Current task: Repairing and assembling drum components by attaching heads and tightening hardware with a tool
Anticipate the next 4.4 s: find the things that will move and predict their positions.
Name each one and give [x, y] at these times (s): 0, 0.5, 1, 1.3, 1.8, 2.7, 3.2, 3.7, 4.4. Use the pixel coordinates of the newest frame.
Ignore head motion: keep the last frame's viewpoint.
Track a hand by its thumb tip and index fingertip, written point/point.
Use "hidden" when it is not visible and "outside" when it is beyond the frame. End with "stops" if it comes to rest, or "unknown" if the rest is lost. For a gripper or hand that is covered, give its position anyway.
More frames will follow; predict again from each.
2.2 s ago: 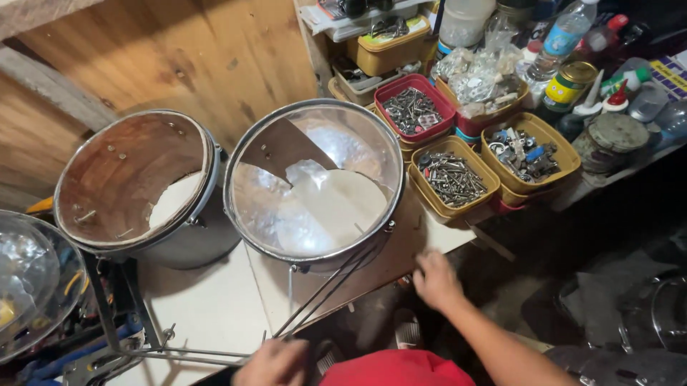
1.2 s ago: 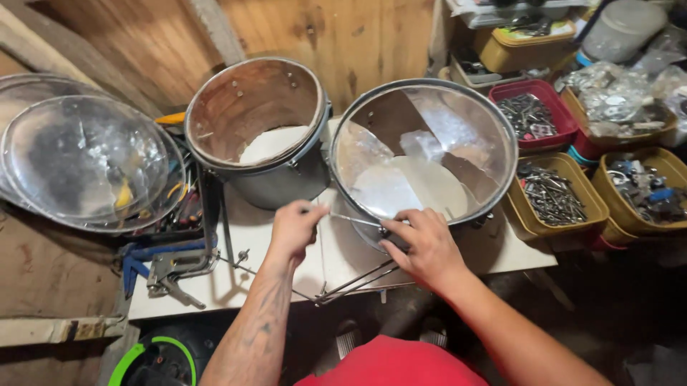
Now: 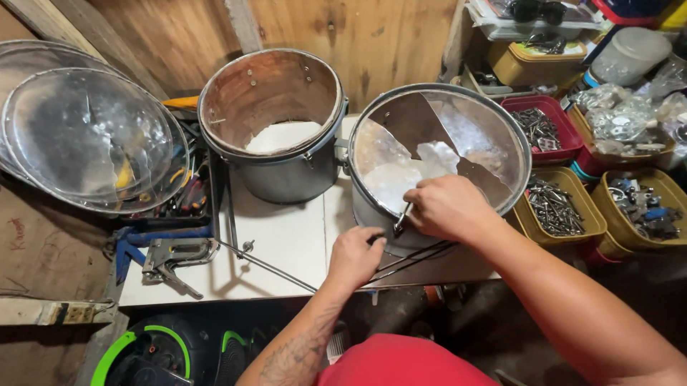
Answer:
long metal hex key: [407, 210] [385, 235] [361, 262] [396, 243] [401, 254] [408, 271] [439, 245] [410, 179] [402, 271]
left hand: [382, 241]/[383, 233] [379, 238]/[380, 238] [381, 257]/[368, 221] [398, 269]/[403, 257] [415, 202]/[409, 189] [417, 248]/[403, 262] [422, 230]/[412, 251] [372, 245]/[366, 243] [382, 284]/[394, 265]
right hand: [410, 210]/[420, 209] [380, 232]/[364, 224] [394, 237]/[388, 235] [425, 261]/[421, 256] [408, 263]/[408, 258] [395, 276]/[406, 259] [425, 244]/[426, 238] [396, 203]/[407, 185] [403, 264]/[399, 250]

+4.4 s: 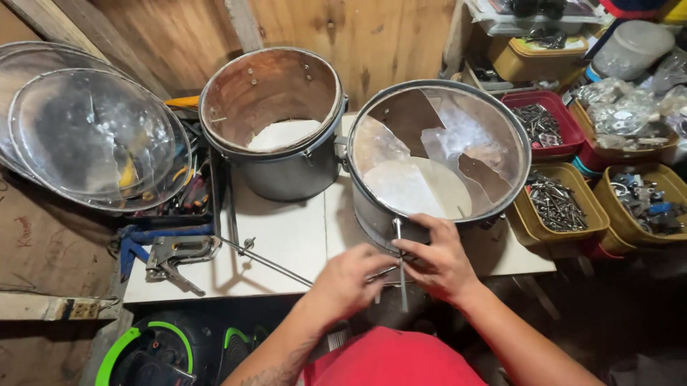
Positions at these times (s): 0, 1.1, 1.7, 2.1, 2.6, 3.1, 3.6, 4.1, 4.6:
long metal hex key: [401, 264] [371, 208] [370, 230] [410, 225] [382, 202] [355, 242] [355, 228] [384, 178] [427, 206]
left hand: [380, 276]/[392, 258] [361, 254]/[363, 247] [368, 257]/[356, 238] [436, 319]/[438, 297] [372, 248]/[369, 244] [366, 247]/[355, 254] [353, 218]/[361, 218] [382, 228]/[376, 218] [386, 227]/[384, 213]
right hand: [401, 257]/[398, 243] [401, 235]/[385, 209] [388, 231]/[389, 223] [419, 237]/[416, 224] [388, 207]/[388, 206] [402, 241]/[392, 238] [399, 226]/[393, 216] [427, 168]/[426, 162] [447, 199]/[445, 194]

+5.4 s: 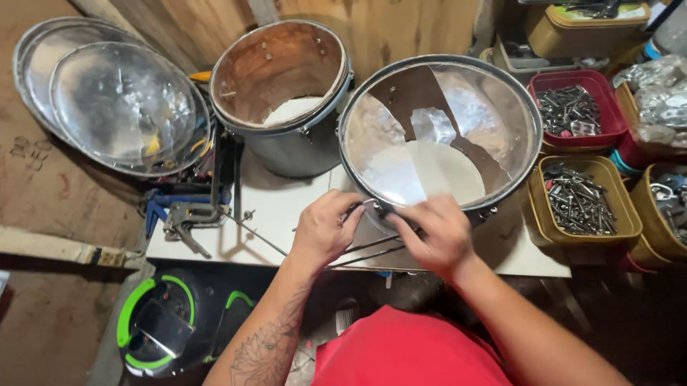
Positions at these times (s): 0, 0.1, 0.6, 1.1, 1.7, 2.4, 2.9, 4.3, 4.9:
long metal hex key: [354, 208] [354, 208] [408, 251] [309, 183] [328, 205] stops
short metal hex key: hidden hidden hidden hidden hidden hidden [357, 265] [332, 249] [327, 242]
left hand: [363, 209]/[365, 201] [362, 209]/[364, 202] [391, 254]/[400, 248] [304, 203]/[310, 183] [314, 213]/[320, 204] [365, 251]/[367, 235] [346, 268]/[351, 259] [329, 255]/[332, 249] [139, 337]/[132, 322]
right hand: [391, 221]/[391, 212] [394, 236]/[394, 228] [474, 261]/[477, 263] [510, 254]/[511, 250] [501, 256]/[503, 256] [432, 256]/[430, 254] [370, 251]/[381, 260] [335, 253]/[331, 244] [334, 236]/[332, 234]

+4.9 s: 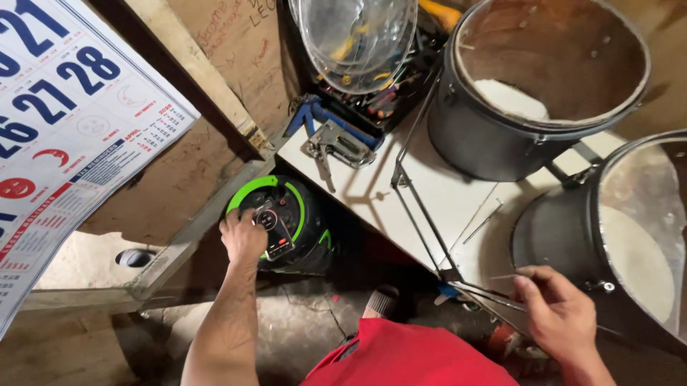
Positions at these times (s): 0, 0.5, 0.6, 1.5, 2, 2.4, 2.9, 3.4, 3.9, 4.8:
left hand: [255, 225]/[255, 208] [266, 217]/[268, 204] [266, 218]/[268, 204] [246, 233]/[240, 219] [259, 252]/[253, 239] [270, 262]/[262, 248] [282, 259]/[277, 241] [275, 264]/[266, 248] [281, 258]/[272, 242] [615, 285]/[635, 278]
right hand: [522, 278]/[519, 273] [530, 276]/[528, 272] [531, 277]/[528, 272] [532, 276]/[530, 271] [534, 277]/[531, 272] [532, 277]/[529, 273] [532, 278]/[528, 274] [532, 277]/[530, 273] [535, 276]/[532, 272] [674, 300]/[673, 290]

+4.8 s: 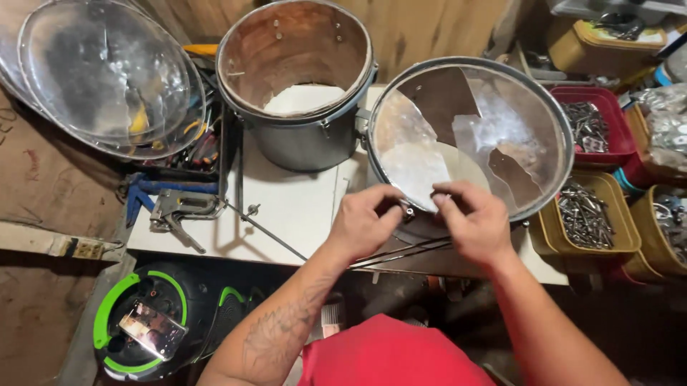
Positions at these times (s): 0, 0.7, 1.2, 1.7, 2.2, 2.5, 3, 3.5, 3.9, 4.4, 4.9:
short metal hex key: hidden [421, 206] [416, 206] [411, 206] [413, 206] [413, 202] [415, 203] [408, 213] [421, 189] [403, 217] [407, 218]
left hand: [399, 209]/[406, 197] [401, 211]/[413, 206] [404, 211]/[409, 213] [402, 216]/[400, 214] [407, 214]/[411, 206] [401, 214]/[406, 207] [394, 211]/[402, 212] [405, 231]/[414, 222] [427, 193]/[419, 191] [402, 233]/[394, 224] [435, 204]/[428, 202]
right hand: [436, 197]/[433, 190] [422, 210]/[426, 182] [416, 215]/[419, 204] [416, 217]/[414, 207] [419, 209]/[418, 208] [431, 208]/[423, 203] [437, 210]/[427, 206] [450, 203]/[442, 200] stops

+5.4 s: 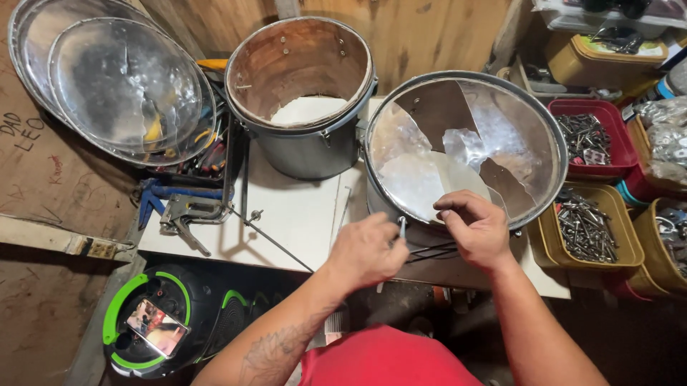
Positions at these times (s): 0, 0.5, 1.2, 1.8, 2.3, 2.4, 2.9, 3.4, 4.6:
short metal hex key: [403, 228] [397, 214] hidden hidden hidden hidden hidden [395, 227] [391, 223]
left hand: [405, 240]/[395, 242] [395, 216]/[395, 205] [398, 216]/[398, 205] [409, 219]/[412, 210] [421, 237]/[422, 230] [416, 221]/[420, 211] [422, 245]/[425, 235] [387, 242]/[387, 233] [387, 235]/[386, 231]

